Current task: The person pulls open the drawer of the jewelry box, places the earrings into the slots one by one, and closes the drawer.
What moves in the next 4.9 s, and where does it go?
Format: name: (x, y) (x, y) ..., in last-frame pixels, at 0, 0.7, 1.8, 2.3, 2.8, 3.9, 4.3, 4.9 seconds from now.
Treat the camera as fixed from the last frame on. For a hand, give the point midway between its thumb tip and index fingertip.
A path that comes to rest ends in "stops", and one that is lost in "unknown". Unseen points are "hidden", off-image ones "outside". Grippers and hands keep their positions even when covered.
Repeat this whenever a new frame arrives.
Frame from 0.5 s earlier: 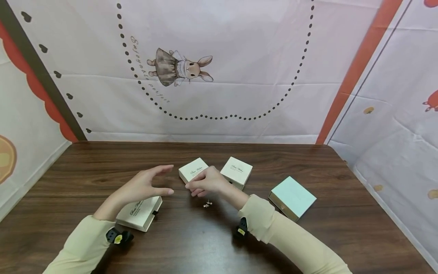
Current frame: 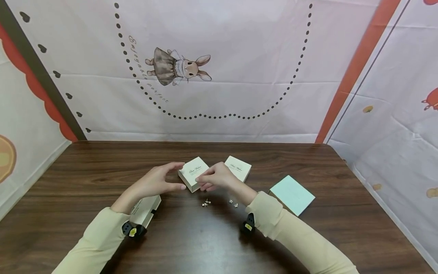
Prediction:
left hand: (181, 176) (192, 174) (188, 172) (188, 174) (187, 173) (182, 176) stops
right hand: (193, 182) (201, 184) (201, 188) (203, 191) (204, 193) (202, 197) (204, 198) (205, 199)

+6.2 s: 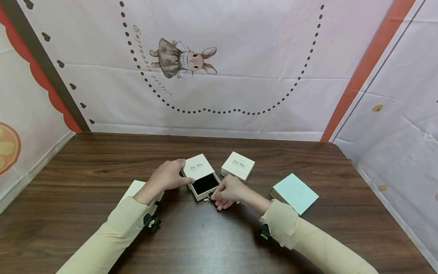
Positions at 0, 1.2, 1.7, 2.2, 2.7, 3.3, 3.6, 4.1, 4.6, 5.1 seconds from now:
small silver stud earring: (206, 199) (205, 203) (208, 207) (205, 210) (210, 208) (212, 194) (210, 189) (209, 184) (208, 179) (207, 179)
right hand: (209, 202) (206, 207) (208, 209) (204, 211) (208, 209) (208, 197) (207, 191) (206, 186) (205, 181) (204, 180)

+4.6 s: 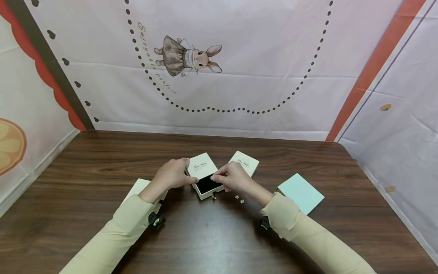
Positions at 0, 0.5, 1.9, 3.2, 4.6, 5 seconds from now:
right hand: (209, 180) (208, 180) (211, 183) (211, 183) (217, 187) (215, 197)

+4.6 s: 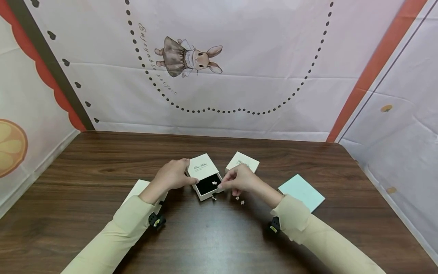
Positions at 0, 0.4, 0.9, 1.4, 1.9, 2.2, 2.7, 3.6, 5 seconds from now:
small silver stud earring: (214, 199) (214, 199) (213, 199) (213, 201) (217, 200) (219, 201) (219, 199) (215, 189) (208, 184)
right hand: (217, 188) (215, 198) (212, 201) (212, 202) (215, 201) (215, 203) (216, 201) (210, 192) (203, 186)

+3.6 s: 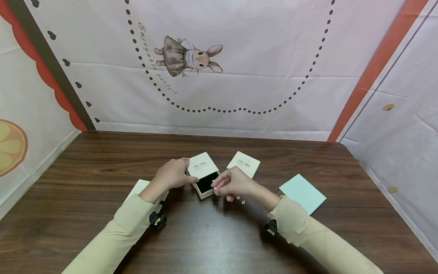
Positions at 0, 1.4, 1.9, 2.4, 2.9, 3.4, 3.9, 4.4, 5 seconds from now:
small silver stud earring: (216, 189) (209, 184) (207, 184) stops
right hand: (210, 191) (204, 185) (202, 186) (201, 188) (202, 187) (201, 187) (200, 186) (203, 183) (219, 179)

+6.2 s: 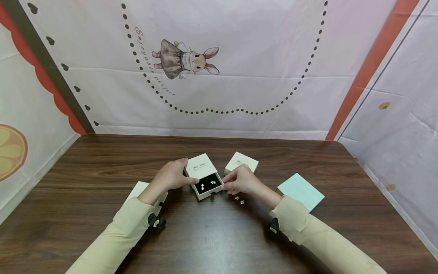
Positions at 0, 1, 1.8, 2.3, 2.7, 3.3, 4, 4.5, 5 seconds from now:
cream drawer jewelry box: (204, 175) (202, 172) (198, 171) (200, 170) (204, 166) stops
cream drawer jewelry box: (242, 162) (242, 162) (242, 162) (242, 162) (242, 162) (242, 162) (246, 169) (249, 168) (251, 168)
left hand: (189, 170) (189, 170) (189, 176) (189, 171) (194, 169) (216, 171) (231, 182) stops
right hand: (219, 187) (215, 182) (212, 176) (223, 167) (232, 165) (244, 160) (245, 160) (242, 164) (242, 167)

